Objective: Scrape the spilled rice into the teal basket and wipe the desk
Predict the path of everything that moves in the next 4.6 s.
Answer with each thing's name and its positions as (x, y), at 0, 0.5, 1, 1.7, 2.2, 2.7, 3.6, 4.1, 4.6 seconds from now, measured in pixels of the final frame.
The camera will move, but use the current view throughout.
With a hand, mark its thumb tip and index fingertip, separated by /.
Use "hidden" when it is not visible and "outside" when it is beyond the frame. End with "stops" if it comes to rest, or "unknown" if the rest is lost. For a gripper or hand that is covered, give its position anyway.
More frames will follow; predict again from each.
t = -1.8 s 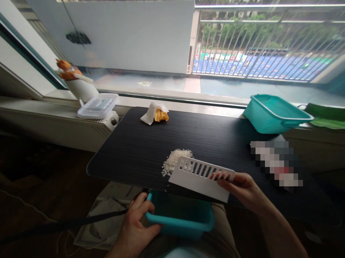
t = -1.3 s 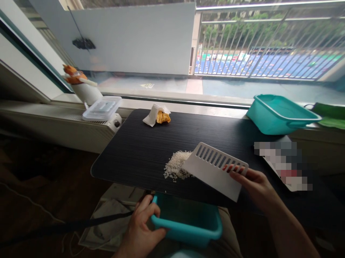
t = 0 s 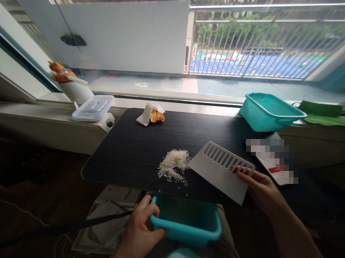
white slotted scraper: (222, 171) (219, 187) (224, 144) (224, 190) (229, 192) (225, 204) (222, 183) (212, 186) (204, 189)
teal plastic basket: (186, 219) (187, 218) (191, 220) (192, 223) (191, 223) (189, 221) (186, 220) (186, 220) (181, 219)
left hand: (155, 225)/(155, 224) (156, 225)/(156, 224) (159, 226)/(159, 226) (162, 227)/(160, 227) (162, 227)/(160, 227) (159, 227)/(157, 226) (156, 226)/(156, 225) (157, 226)/(155, 226) (153, 226)/(151, 226)
right hand: (238, 172)/(234, 170) (237, 184)/(232, 183) (232, 151)/(227, 147) (241, 203)/(230, 194) (248, 205)/(238, 196) (244, 210)/(235, 206) (238, 196)/(231, 189) (230, 195)/(221, 191) (219, 193)/(211, 192)

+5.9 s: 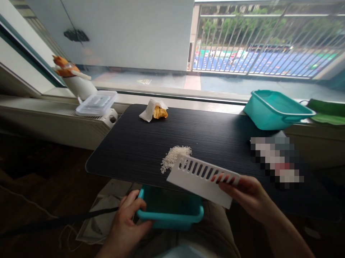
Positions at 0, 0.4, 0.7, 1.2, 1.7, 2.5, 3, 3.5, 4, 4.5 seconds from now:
white slotted scraper: (203, 181) (218, 175) (222, 177) (214, 185) (209, 182) (208, 173) (204, 168) (211, 179) (204, 181) (208, 179)
teal plastic basket: (170, 208) (189, 218) (185, 215) (183, 214) (179, 211) (178, 210) (181, 212) (181, 212) (179, 211) (176, 209)
left hand: (146, 216)/(143, 217) (158, 223)/(159, 221) (154, 221)/(155, 219) (152, 220)/(153, 219) (150, 219)/(150, 218) (150, 217)/(150, 217) (152, 218)/(152, 217) (151, 218)/(151, 217) (151, 218)/(150, 218) (149, 217)/(148, 217)
right hand: (218, 184)/(210, 181) (234, 180)/(229, 176) (240, 182)/(235, 178) (232, 186)/(224, 183) (226, 184)/(219, 184) (226, 177)/(218, 175) (220, 172)/(214, 171) (229, 182)/(223, 181) (222, 181)/(216, 180) (226, 181)/(220, 179)

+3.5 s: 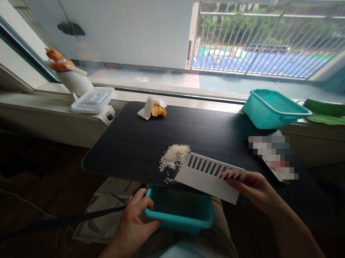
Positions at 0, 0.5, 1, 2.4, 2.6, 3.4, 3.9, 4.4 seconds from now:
white slotted scraper: (210, 177) (203, 179) (207, 177) (207, 171) (200, 184) (195, 164) (200, 167) (204, 169)
teal plastic basket: (179, 210) (177, 209) (175, 207) (179, 210) (177, 210) (174, 207) stops
pile of white rice: (175, 156) (173, 156) (173, 156) (173, 156) (174, 155) (166, 160) (168, 158) (170, 156)
right hand: (228, 180)/(222, 179) (221, 180)/(215, 178) (225, 179)/(218, 177) (225, 174)/(218, 172) (217, 182)/(209, 182) (211, 167)/(205, 166) (215, 171)/(209, 169) (218, 173)/(213, 170)

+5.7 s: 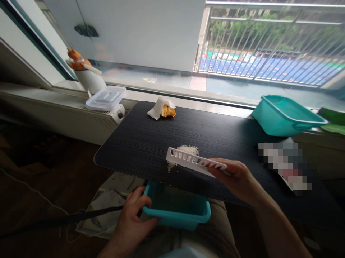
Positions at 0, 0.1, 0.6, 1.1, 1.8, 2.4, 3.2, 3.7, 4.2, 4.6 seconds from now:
white slotted scraper: (195, 161) (194, 166) (194, 177) (190, 184) (191, 163) (206, 158) (185, 159) (221, 168) (232, 183) (252, 194)
teal plastic basket: (177, 206) (177, 206) (176, 206) (175, 206) (176, 208) (184, 211) hidden hidden hidden (204, 221)
pile of white rice: (184, 153) (185, 153) (184, 155) (184, 156) (186, 155) (179, 156) (181, 171) (189, 172) (186, 170) (189, 169)
right hand: (209, 167)/(201, 166) (208, 172)/(200, 170) (209, 179)/(200, 179) (205, 185)/(197, 186) (206, 163)/(196, 160) (225, 166)/(210, 162) (202, 168)/(188, 162) (237, 182)/(225, 174) (254, 187)/(241, 181) (278, 198)/(264, 191)

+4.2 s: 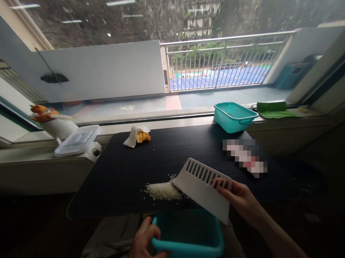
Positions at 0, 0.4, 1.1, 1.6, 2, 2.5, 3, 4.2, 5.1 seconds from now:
white slotted scraper: (204, 188) (223, 192) (223, 194) (216, 199) (211, 197) (211, 193) (209, 196) (204, 193) (193, 192)
teal plastic basket: hidden (195, 237) (197, 239) (190, 240) (185, 239) (183, 239) (183, 239) (178, 238) (177, 237)
right hand: (218, 186)/(212, 183) (238, 189)/(232, 186) (241, 194)/(234, 193) (229, 192)/(223, 191) (225, 192)/(220, 191) (227, 192)/(222, 190) (223, 192)/(219, 191) (217, 192)/(213, 191) (206, 187)/(202, 188)

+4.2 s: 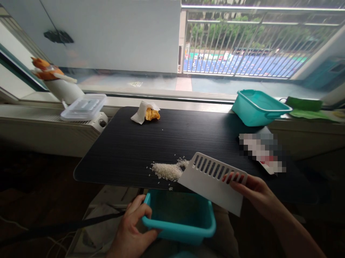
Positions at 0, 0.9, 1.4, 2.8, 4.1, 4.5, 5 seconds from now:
white slotted scraper: (214, 181) (203, 179) (193, 172) (189, 174) (245, 179) (244, 188) (236, 188)
teal plastic basket: (179, 216) (178, 214) (177, 214) (173, 215) (196, 222) stops
pile of white rice: (169, 171) (165, 171) (159, 170) (157, 169) (175, 171) stops
left hand: (149, 225)/(148, 225) (147, 225)/(147, 223) (147, 224)/(147, 223) (143, 225)/(143, 224) (164, 228)/(164, 226) stops
right hand: (230, 183)/(223, 181) (219, 177)/(212, 177) (208, 173)/(201, 172) (205, 175)/(198, 174) (265, 194)/(254, 186) (265, 202)/(254, 194) (257, 197)/(243, 190)

